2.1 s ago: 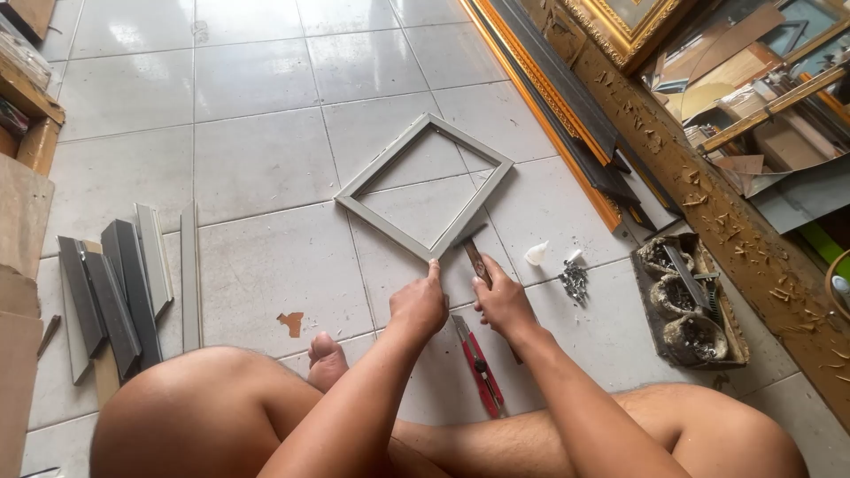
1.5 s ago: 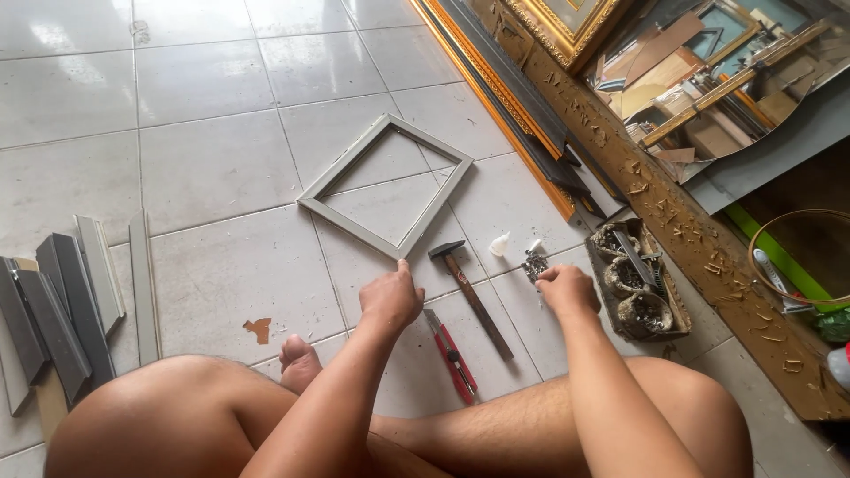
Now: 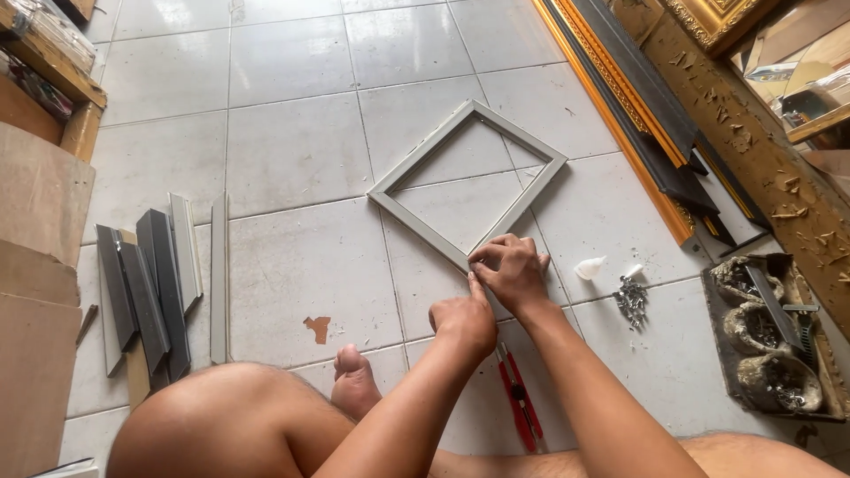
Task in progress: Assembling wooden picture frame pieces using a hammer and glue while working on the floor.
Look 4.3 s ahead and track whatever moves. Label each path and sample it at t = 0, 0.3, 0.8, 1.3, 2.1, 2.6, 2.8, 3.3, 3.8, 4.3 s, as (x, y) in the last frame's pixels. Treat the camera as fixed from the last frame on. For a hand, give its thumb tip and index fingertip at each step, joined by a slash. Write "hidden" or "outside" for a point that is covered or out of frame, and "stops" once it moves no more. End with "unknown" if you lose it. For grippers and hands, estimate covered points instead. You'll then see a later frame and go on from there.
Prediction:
small hammer with wooden handle: (546, 322) (546, 322) (546, 322) (546, 322) (514, 313) (517, 308) (513, 325) (515, 330) (519, 325) (523, 330)
left hand: (491, 326)/(469, 281) (492, 323)/(470, 281) (487, 323)/(468, 280) (488, 327)/(470, 280) (486, 313)/(472, 276) (482, 310)/(471, 275) (479, 309)/(470, 277) stops
right hand: (476, 266)/(471, 261) (472, 263)/(469, 260) (470, 262)/(468, 254) (532, 320)/(551, 300) (511, 312)/(499, 272) (513, 307)/(504, 262) (506, 321)/(491, 277) (508, 316)/(494, 272) (511, 309)/(499, 261) (516, 307)/(507, 259)

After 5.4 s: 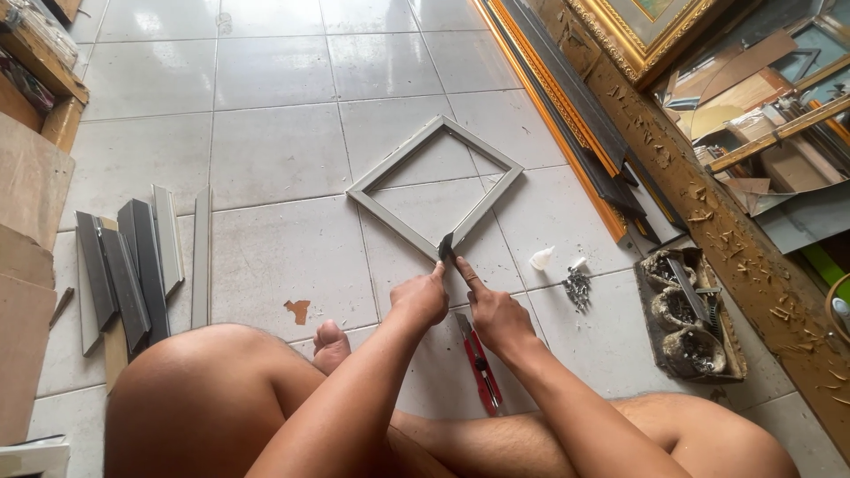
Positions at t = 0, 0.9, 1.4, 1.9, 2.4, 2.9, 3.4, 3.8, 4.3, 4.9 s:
light grey wooden picture frame: (437, 187) (430, 197) (424, 212) (424, 207) (385, 186) (388, 178) (406, 184) stops
small hammer with wooden handle: (478, 289) (506, 305) stops
left hand: (439, 294)/(439, 268) (450, 281)/(437, 241) (426, 273)/(427, 263) (388, 230)/(378, 188) (398, 209)/(393, 220) (404, 215)/(385, 215) (418, 232)/(410, 244) (437, 260)/(429, 270) (475, 297)/(467, 304) (469, 314)/(468, 309)
right hand: (475, 295)/(460, 260) (494, 293)/(499, 280) (495, 261)/(482, 262) (507, 246)/(499, 260) (429, 281)/(449, 255) (424, 279)/(432, 292) (443, 246)/(433, 261) (449, 274)/(443, 276) (604, 318)/(602, 315) (580, 301)/(581, 300)

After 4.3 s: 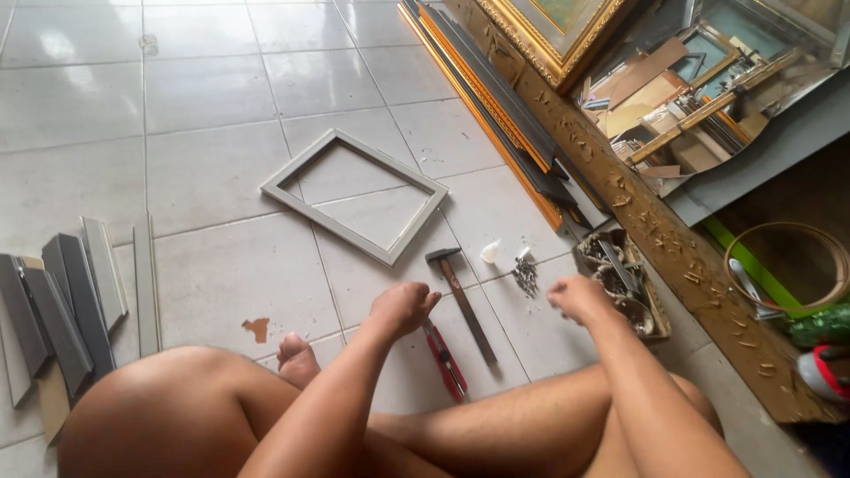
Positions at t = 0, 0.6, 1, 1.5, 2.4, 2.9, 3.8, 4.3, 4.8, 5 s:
left hand: (433, 296)/(427, 304) (430, 313)/(429, 309) (421, 298)/(418, 293) (401, 291)/(390, 262) stops
right hand: (552, 301)/(550, 298) (530, 288)/(530, 287) (528, 295)/(531, 295) (446, 288)/(439, 283) (393, 249)/(383, 225) (404, 242)/(397, 218) (398, 249)/(396, 247) stops

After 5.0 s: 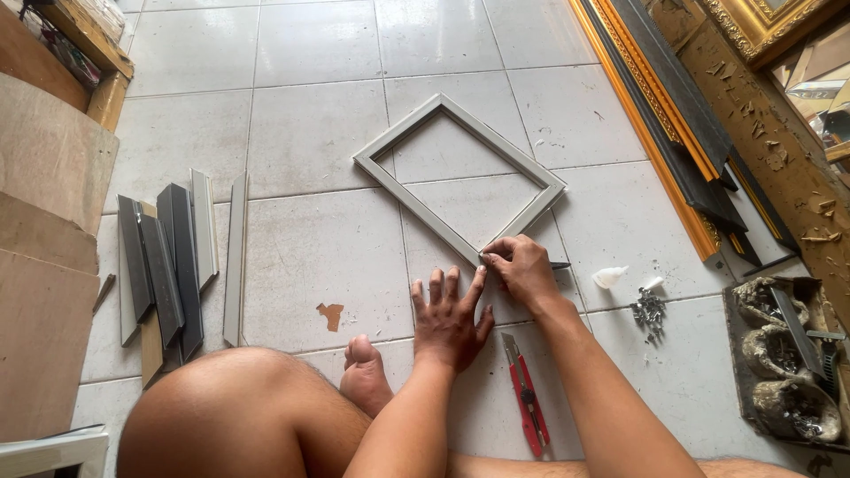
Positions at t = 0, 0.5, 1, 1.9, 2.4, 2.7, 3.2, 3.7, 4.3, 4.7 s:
small hammer with wooden handle: (558, 325) (558, 325) (558, 325) (524, 304) (532, 291) (524, 301) (533, 289) (529, 296) (526, 303) (524, 306)
right hand: (490, 256)/(485, 251) (489, 257)/(486, 252) (507, 236)/(512, 231) (513, 295)/(510, 255) (520, 282)/(520, 236) (509, 295)/(500, 248) (519, 282)/(521, 234) (512, 290)/(509, 240) (513, 295)/(504, 246) (511, 304)/(502, 260)

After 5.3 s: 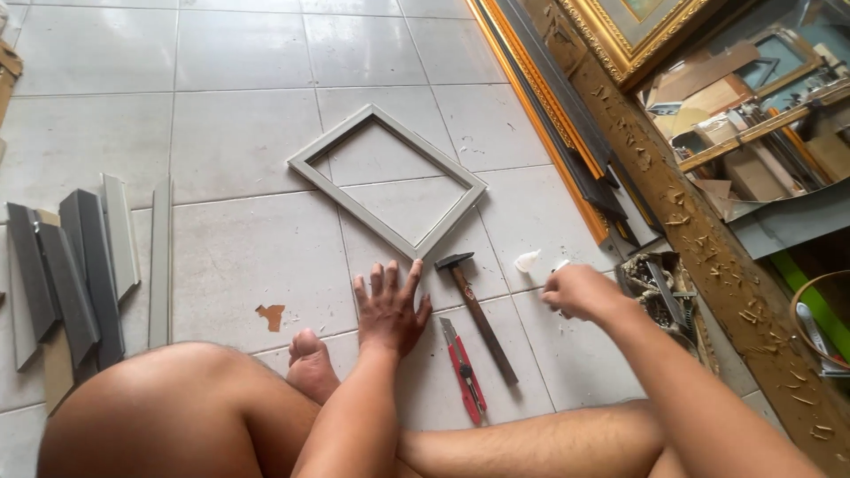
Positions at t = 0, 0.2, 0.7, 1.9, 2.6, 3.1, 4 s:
small metal nail: hidden hidden hidden (430, 243) (415, 252) stops
right hand: (548, 298)/(547, 299) (584, 295)/(579, 290) (567, 305)/(564, 297) (437, 248)/(428, 240) (419, 252)/(418, 224) (420, 249)/(420, 223) (452, 327)/(487, 298)

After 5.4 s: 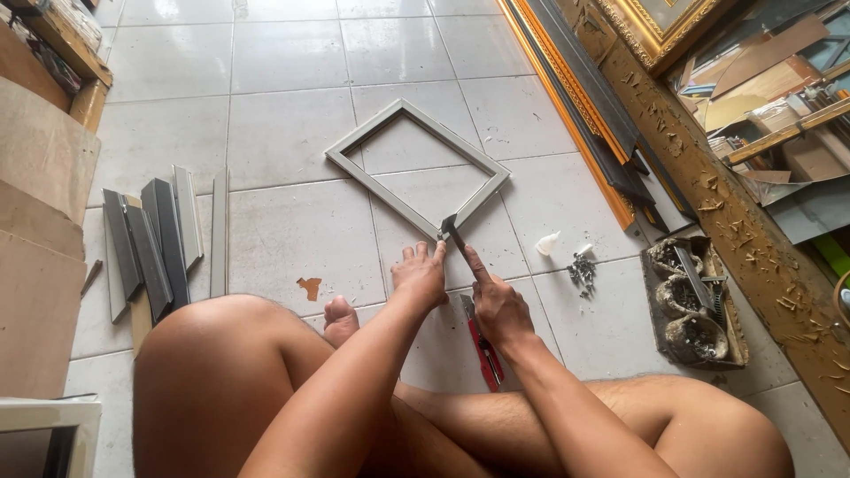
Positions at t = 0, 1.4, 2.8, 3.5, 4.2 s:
light grey wooden picture frame: (417, 169) (418, 168) (417, 169) (418, 178) (443, 208)
small hammer with wooden handle: (478, 271) (478, 262) (476, 273) (508, 287) (508, 292)
left hand: (448, 303)/(440, 245) (447, 301)/(440, 246) (449, 301)/(440, 246) (436, 252)/(443, 221) (493, 272)/(472, 259)
right hand: (481, 286)/(466, 248) (477, 274)/(468, 233) (477, 282)/(464, 243) (493, 285)/(501, 254) (500, 234)/(495, 249)

